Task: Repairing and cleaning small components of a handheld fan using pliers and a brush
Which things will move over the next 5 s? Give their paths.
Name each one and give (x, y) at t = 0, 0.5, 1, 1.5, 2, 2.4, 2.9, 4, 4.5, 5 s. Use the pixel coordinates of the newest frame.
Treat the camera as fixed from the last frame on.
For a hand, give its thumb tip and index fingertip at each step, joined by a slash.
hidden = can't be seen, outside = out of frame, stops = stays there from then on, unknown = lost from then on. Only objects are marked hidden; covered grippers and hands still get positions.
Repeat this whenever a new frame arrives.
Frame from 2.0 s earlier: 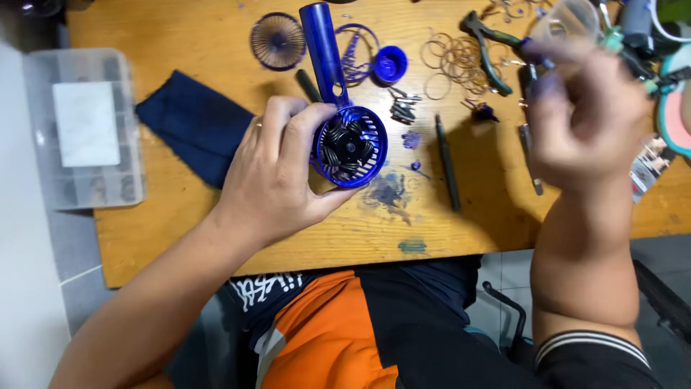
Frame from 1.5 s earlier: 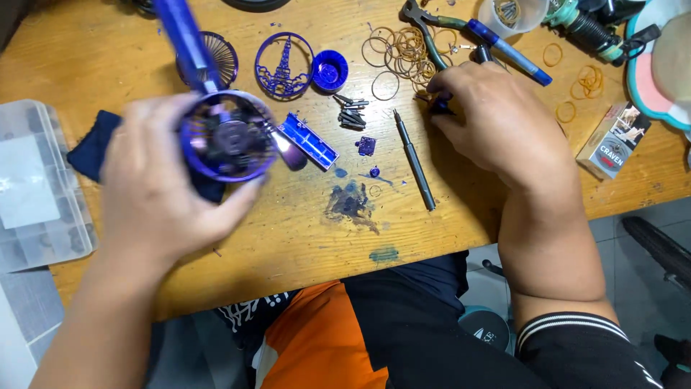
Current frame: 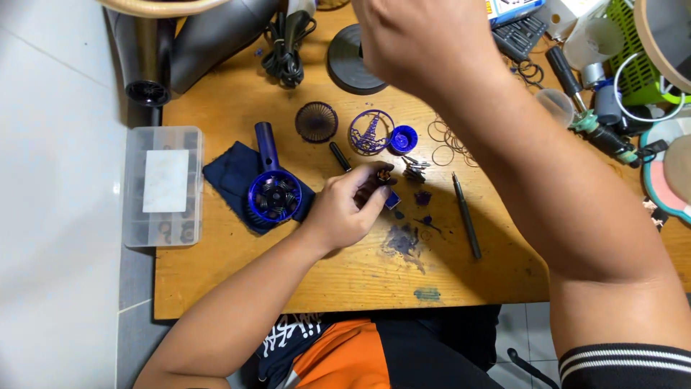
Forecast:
small motor rotor with copper windings: (383, 176) (389, 184) (381, 172) (376, 172) (371, 169) (376, 173) (370, 192) (410, 275) (414, 265) (414, 250)
slim black precision screwdriver: (466, 216) (466, 216) (465, 206) (441, 168) (424, 186) (442, 181) (463, 220) (452, 205) hidden hidden
makeup brush with purple bristles: (345, 164) (345, 164) (345, 164) (345, 164) (345, 164) (345, 164) (345, 164) (345, 164) (359, 158) (372, 152)
left hand: (385, 190)/(389, 171) (393, 197)/(399, 174) (382, 184)/(391, 157) (382, 182)/(386, 161) (364, 174)/(380, 151) (371, 178)/(386, 161) (373, 193)/(376, 179) (415, 284)/(412, 272) (411, 274)/(432, 260) (410, 260)/(427, 247)

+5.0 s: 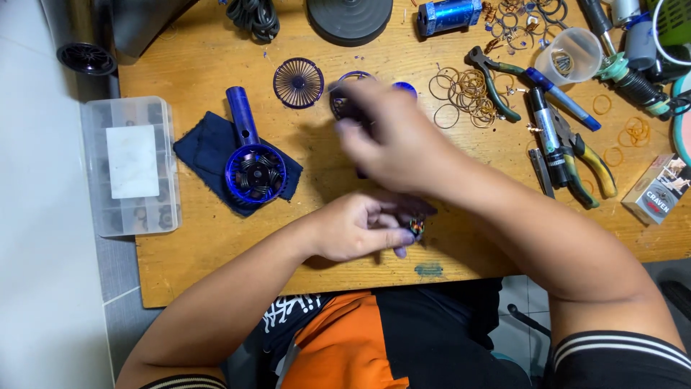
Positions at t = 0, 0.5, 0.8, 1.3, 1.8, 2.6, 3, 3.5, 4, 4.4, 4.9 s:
small motor rotor with copper windings: (413, 227) (386, 156) (384, 152) (382, 154) (379, 150) (379, 153) (379, 152) (381, 155) (395, 165) (392, 168) (395, 174)
makeup brush with purple bristles: (362, 121) (438, 180) (440, 179) (429, 171) (429, 167) (441, 176) (441, 178) (445, 170) (494, 160) (439, 180) (436, 186)
left hand: (409, 240)/(427, 225) (386, 165)/(392, 149) (383, 163)/(392, 144) (377, 162)/(390, 137) (372, 160)/(390, 135) (377, 159)/(391, 142) (369, 155)/(384, 133) (380, 167)/(389, 136) (391, 177)/(395, 139) (389, 179)/(391, 150) (396, 180)/(398, 160)
right hand: (346, 126)/(328, 96) (443, 189)/(447, 176) (440, 190)/(439, 171) (432, 177)/(429, 165) (422, 173)/(421, 161) (433, 186)/(429, 170) (435, 183)/(430, 176) (445, 181)/(436, 166) (489, 155)/(480, 156) (404, 178)/(405, 165) (418, 171)/(410, 175)

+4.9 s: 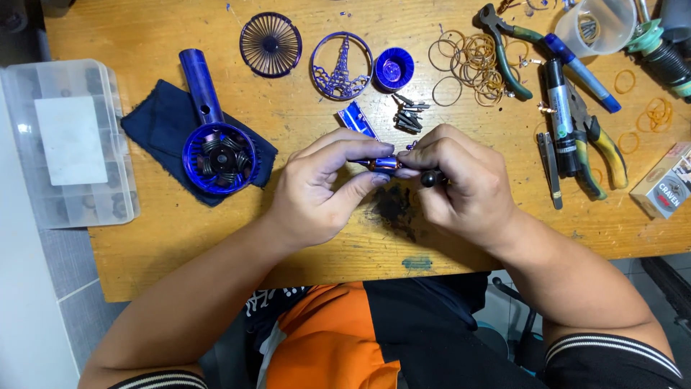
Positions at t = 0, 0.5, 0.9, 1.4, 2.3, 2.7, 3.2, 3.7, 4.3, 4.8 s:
small motor rotor with copper windings: (384, 164) (380, 161) (372, 154) (371, 167) (376, 153) (328, 117) (336, 125) (352, 145) (359, 153) hidden
makeup brush with purple bristles: (431, 178) (439, 167) (485, 149) (491, 166) (491, 166) (491, 166) (491, 166) (491, 166) (491, 166) hidden
long-nose pliers with yellow-green handles: (589, 135) (589, 135) (589, 135) (603, 138) (638, 164) (397, 121) (392, 133) (399, 146) (402, 158) (403, 164)
left hand: (384, 173)/(388, 149) (382, 172)/(385, 150) (367, 166)/(376, 134) (366, 168)/(374, 156) (365, 163)/(371, 140) (323, 133)/(326, 113) (341, 140)/(336, 119) (356, 157)/(348, 133) (365, 164)/(363, 142) (374, 167)/(377, 156)
right hand: (412, 160)/(401, 165) (415, 169)/(414, 160) (462, 158)/(472, 131) (597, 179)/(603, 160) (644, 194)/(620, 189) (425, 178)/(432, 158) (419, 174)/(429, 161) (410, 184)/(428, 163) (409, 185)/(412, 130) (405, 190)/(414, 138)

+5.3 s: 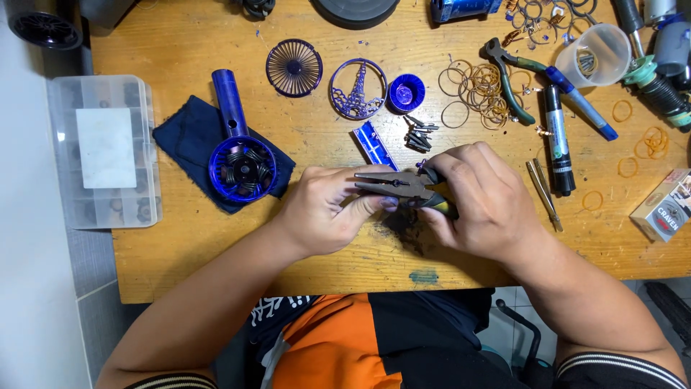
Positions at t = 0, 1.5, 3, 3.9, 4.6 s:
long-nose pliers with yellow-green handles: (419, 189) (429, 168) (420, 172) stops
left hand: (384, 188)/(399, 176) (395, 193)/(387, 162) (387, 179)/(379, 161) stops
right hand: (422, 210)/(430, 161) (427, 193)/(433, 155) (417, 194)/(414, 161) (420, 194)/(417, 160) (421, 191)/(420, 159)

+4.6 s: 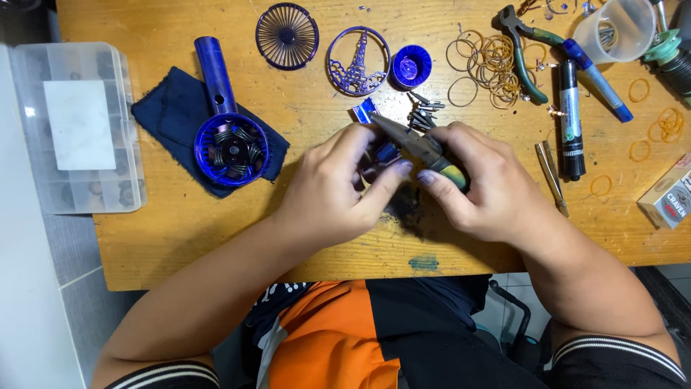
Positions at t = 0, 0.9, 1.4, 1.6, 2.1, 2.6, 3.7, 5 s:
small motor rotor with copper windings: (385, 153) (386, 152) (394, 154) (388, 152) (392, 172) (386, 156) (396, 162) (395, 154)
left hand: (398, 162)/(384, 146) (391, 157)/(397, 153) (393, 149)/(402, 181) (395, 155)/(396, 170) (383, 158)/(407, 193) (397, 158)/(398, 180) (392, 165)/(408, 183) (397, 164)/(388, 187)
right hand: (427, 174)/(426, 139) (430, 177)/(428, 140) (433, 178)/(430, 142) (432, 177)/(428, 141) (435, 189)/(425, 155) (432, 177)/(424, 146) (438, 183)/(436, 145) (440, 177)/(439, 139)

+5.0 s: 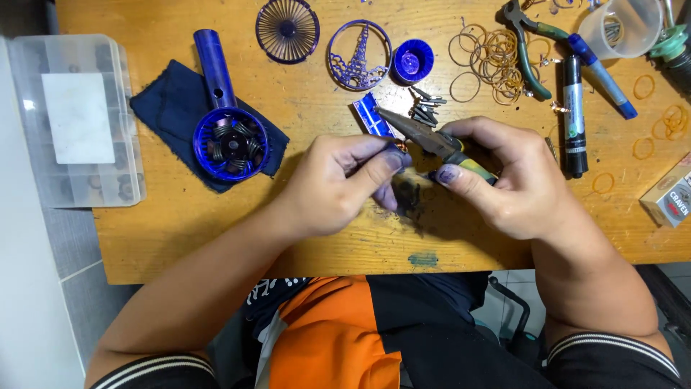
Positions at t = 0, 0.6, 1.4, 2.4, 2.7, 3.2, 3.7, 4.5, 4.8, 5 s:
small motor rotor with copper windings: (397, 150) (386, 149) (393, 177) (392, 178) (391, 178) (389, 172) (409, 173) stops
long-nose pliers with yellow-green handles: (439, 145) (437, 144) (499, 107) (426, 179) (427, 189) (565, 133) (567, 151) (558, 163) (516, 158) (516, 158)
left hand: (399, 160)/(390, 184) (395, 156)/(393, 161) (403, 188)/(399, 168) (394, 175)/(397, 155) (391, 180)/(393, 155) (390, 171)/(375, 151) (401, 175)/(381, 173) (387, 176)/(385, 162) (395, 172)/(395, 160) (397, 172)/(394, 158)
right hand: (442, 174)/(441, 135) (438, 171)/(437, 134) (493, 130)/(476, 117) (435, 200)/(447, 203) (449, 203)/(420, 228) (556, 152)/(577, 174) (558, 168)/(589, 172) (552, 202)/(565, 194) (562, 193)/(576, 181) (549, 195)/(572, 171)

